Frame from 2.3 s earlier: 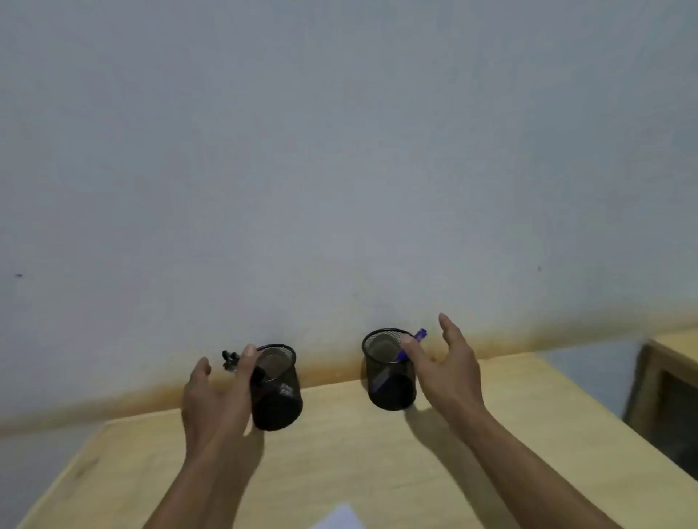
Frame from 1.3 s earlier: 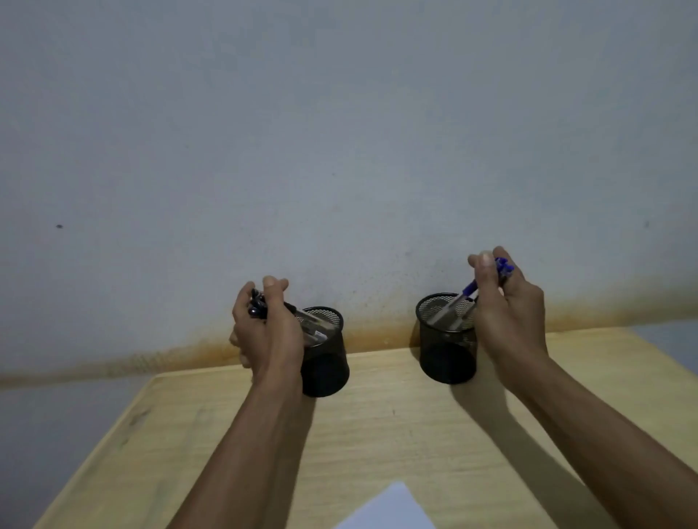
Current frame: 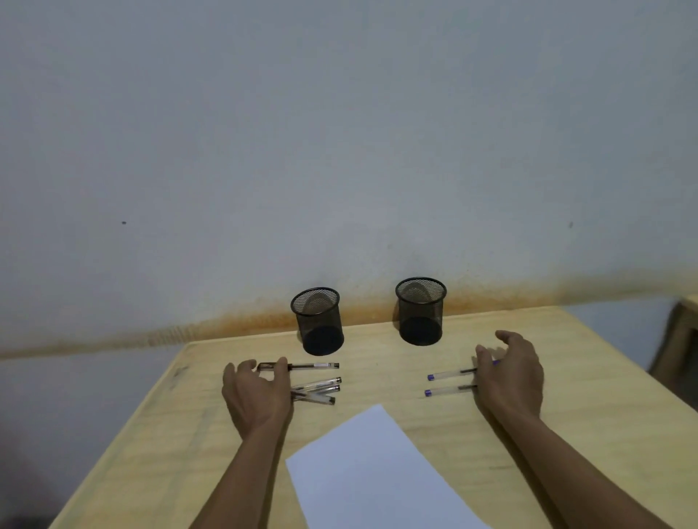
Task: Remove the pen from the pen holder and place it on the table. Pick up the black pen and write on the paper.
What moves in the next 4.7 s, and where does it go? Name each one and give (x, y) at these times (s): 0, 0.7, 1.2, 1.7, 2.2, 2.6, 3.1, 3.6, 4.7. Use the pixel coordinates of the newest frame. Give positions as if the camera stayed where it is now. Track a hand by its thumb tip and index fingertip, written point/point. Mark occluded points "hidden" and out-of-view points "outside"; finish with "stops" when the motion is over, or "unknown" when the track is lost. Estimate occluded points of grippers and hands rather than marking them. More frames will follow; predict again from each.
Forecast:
black gel pen: (300, 396) (283, 430) (265, 431) (274, 417) (282, 399) (363, 384) (464, 334) (447, 357) (380, 438)
black gel pen: (303, 390) (284, 402) stops
clear pen cap with black clip: hidden hidden hidden hidden hidden (310, 419) (335, 390) (298, 407) (293, 407)
left hand: (279, 360)/(253, 367) (256, 388)/(232, 387) (226, 444)/(208, 423) (226, 447)/(208, 428) (226, 447)/(201, 422) (321, 421)/(320, 398) (337, 401)/(342, 397) (303, 403)/(299, 404) (305, 510)/(295, 474)
right hand: (483, 347)/(497, 337) (467, 356)/(471, 340) (274, 429)/(282, 420) (269, 415)/(276, 407) (290, 396)/(298, 394) (358, 390)/(371, 376) (443, 334)/(440, 348) (426, 355)/(423, 364) (327, 463)/(327, 458)

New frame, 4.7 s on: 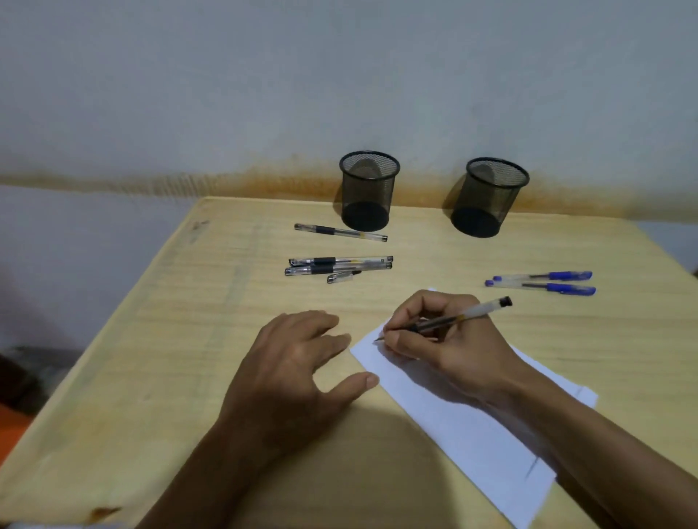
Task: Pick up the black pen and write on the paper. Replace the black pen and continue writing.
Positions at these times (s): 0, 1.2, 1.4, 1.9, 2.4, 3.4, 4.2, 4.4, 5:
black gel pen: (444, 321) (420, 321) (422, 320) (425, 318) (429, 318) (438, 308) (566, 319) (569, 316) (585, 253)
clear pen cap with black clip: (342, 277) (342, 277) (342, 277) (342, 277) (342, 277) (342, 277) (346, 278) (346, 284) (459, 252)
left hand: (370, 376)/(346, 344) (368, 368)/(339, 325) (368, 368)/(339, 324) (370, 369)/(339, 325) (370, 368)/(339, 325) (366, 372)/(337, 325) (341, 282)/(335, 277) (348, 287)/(340, 284) (449, 256)/(454, 260)
right hand: (390, 336)/(394, 332) (362, 345)/(381, 343) (368, 347)/(383, 342) (370, 349)/(384, 344) (373, 350)/(387, 343) (382, 326)/(391, 326) (503, 320)/(517, 311) (519, 321)/(535, 310) (578, 251)/(570, 246)

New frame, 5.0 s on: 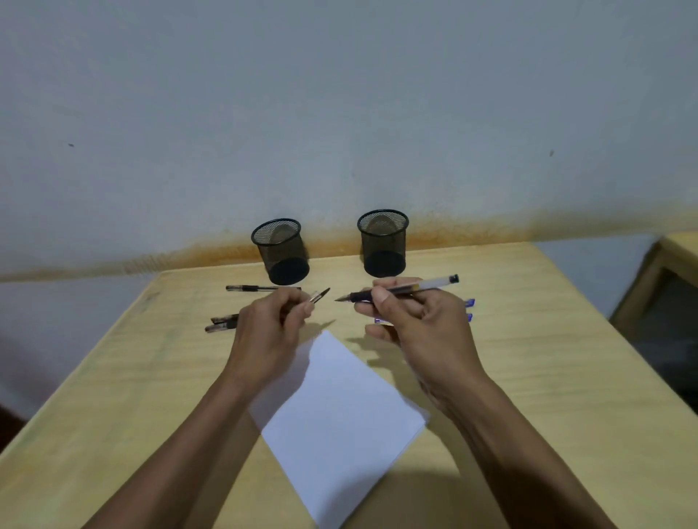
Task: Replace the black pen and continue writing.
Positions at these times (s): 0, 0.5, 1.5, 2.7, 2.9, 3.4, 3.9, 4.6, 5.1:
black gel pen: (397, 289) (408, 283) (316, 311) hidden hidden (323, 305) stops
black gel pen: (263, 288) (263, 288) (263, 288) (263, 288) (261, 288) (255, 296) (329, 320) (368, 299) (325, 320)
clear pen cap with black clip: (315, 298) (342, 315) (258, 315) hidden hidden hidden hidden hidden hidden
clear pen cap with black clip: hidden hidden hidden hidden hidden (232, 294) (298, 340) (227, 351) (231, 354)
left hand: (306, 302)/(311, 305) (326, 319)/(337, 313) (236, 310)/(249, 312) (256, 379)/(260, 346) (255, 377)/(258, 344) (211, 345)/(199, 314) (283, 350)/(287, 329) (212, 352)/(206, 364) (241, 387)/(237, 378)
right hand: (378, 290)/(374, 287) (382, 282)/(381, 290) (290, 315)/(296, 308) (283, 276)/(290, 282) (280, 279)/(292, 283) (284, 293)/(294, 294) (301, 324)/(300, 322) (340, 304)/(338, 311) (295, 329)/(295, 337)

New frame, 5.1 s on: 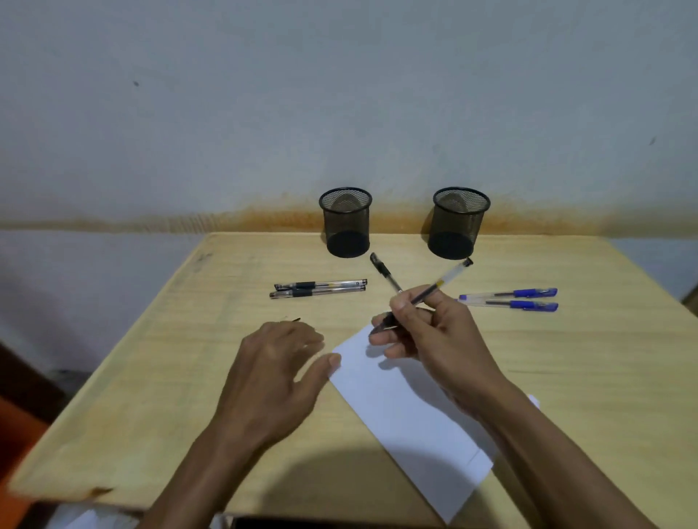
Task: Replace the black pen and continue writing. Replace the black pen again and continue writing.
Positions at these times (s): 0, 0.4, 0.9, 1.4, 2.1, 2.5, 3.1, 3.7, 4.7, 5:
black gel pen: (422, 296) (386, 315) (383, 324) (386, 323) (388, 322) (388, 322) (390, 319) (401, 315) (495, 313) (532, 312)
clear pen cap with black clip: (292, 321) (292, 321) (292, 321) (292, 321) (292, 321) (292, 321) (292, 321) (292, 321) (346, 318) (405, 321)
left hand: (332, 358)/(322, 349) (340, 380)/(330, 360) (339, 381)/(326, 361) (340, 381)/(326, 361) (340, 381)/(326, 362) (340, 381)/(325, 362) (339, 380)/(324, 360) (338, 384)/(325, 362) (346, 321)/(351, 324) (408, 329)/(415, 332)
right hand: (393, 302)/(391, 311) (351, 344)/(353, 336) (345, 348)/(355, 345) (348, 352)/(359, 347) (350, 350)/(361, 346) (350, 351)/(364, 345) (351, 349)/(365, 344) (360, 338)/(370, 338) (453, 313)/(449, 305) (495, 310)/(474, 307)

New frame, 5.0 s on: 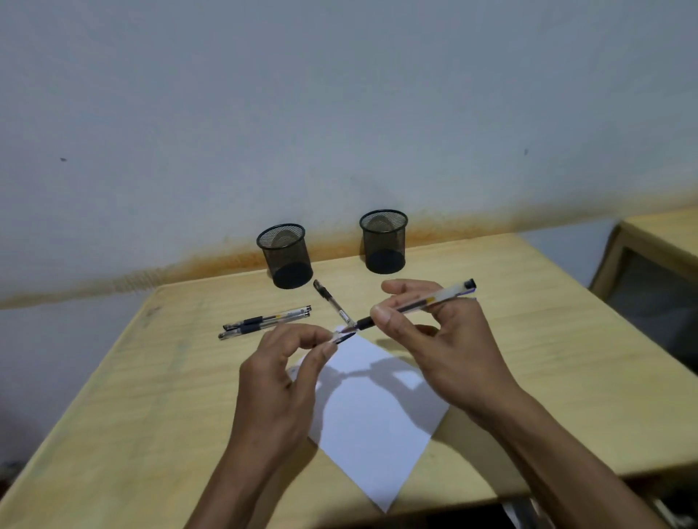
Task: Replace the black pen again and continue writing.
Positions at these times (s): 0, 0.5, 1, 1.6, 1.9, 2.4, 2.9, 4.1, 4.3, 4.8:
black gel pen: (408, 308) (394, 308) (344, 294) (356, 282) (350, 295) stops
black gel pen: (267, 317) (267, 317) (267, 317) (267, 317) (267, 317) (267, 317) (263, 321) (363, 303) (382, 280) (365, 310)
clear pen cap with black clip: (341, 336) (340, 337) (293, 316) hidden hidden hidden hidden hidden hidden hidden
clear pen cap with black clip: hidden hidden hidden hidden hidden hidden hidden (318, 334) (303, 334) (235, 358)
left hand: (329, 342)/(332, 343) (332, 344)/(338, 341) (283, 322)/(291, 315) (281, 338)/(263, 305) (263, 377)/(250, 370) (266, 379)/(253, 371) (261, 376)/(251, 367) (309, 343)/(317, 338) (289, 344)/(297, 343) (230, 360)/(229, 364)
right hand: (382, 312)/(375, 312) (366, 319)/(362, 321) (351, 303)/(353, 267) (349, 276)/(354, 285) (349, 285)/(350, 299) (294, 286)/(303, 286) (262, 312)/(277, 310) (337, 307)/(335, 314) (359, 283)/(356, 291) (342, 314)/(341, 323)

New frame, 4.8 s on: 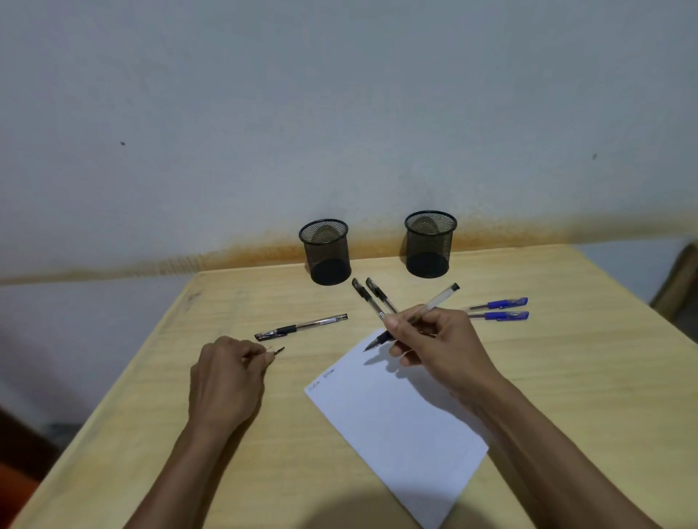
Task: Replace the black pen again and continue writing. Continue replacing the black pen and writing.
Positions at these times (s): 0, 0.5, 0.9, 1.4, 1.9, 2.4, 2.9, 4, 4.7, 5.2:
black gel pen: (412, 316) (379, 331) (376, 336) (376, 337) (378, 335) (381, 333) (381, 333) (445, 338) (477, 318) (460, 320)
clear pen cap with black clip: (273, 352) (263, 354) (263, 354) (263, 354) (263, 354) (263, 354) (263, 354) (289, 347) (399, 342) (398, 345)
left hand: (268, 354)/(267, 358) (336, 397)/(331, 376) (335, 397)/(331, 374) (336, 401)/(329, 381) (336, 400)/(328, 380) (336, 400)/(328, 380) (335, 397)/(330, 376) (285, 352)/(286, 353) (390, 353)/(391, 347) (395, 346)/(399, 343)
right hand: (389, 319)/(386, 328) (351, 360)/(350, 350) (346, 359)/(353, 356) (348, 364)/(356, 361) (348, 364)/(359, 360) (352, 361)/(363, 356) (352, 360)/(366, 355) (410, 348)/(408, 335) (443, 314)/(433, 315) (427, 323)/(424, 329)

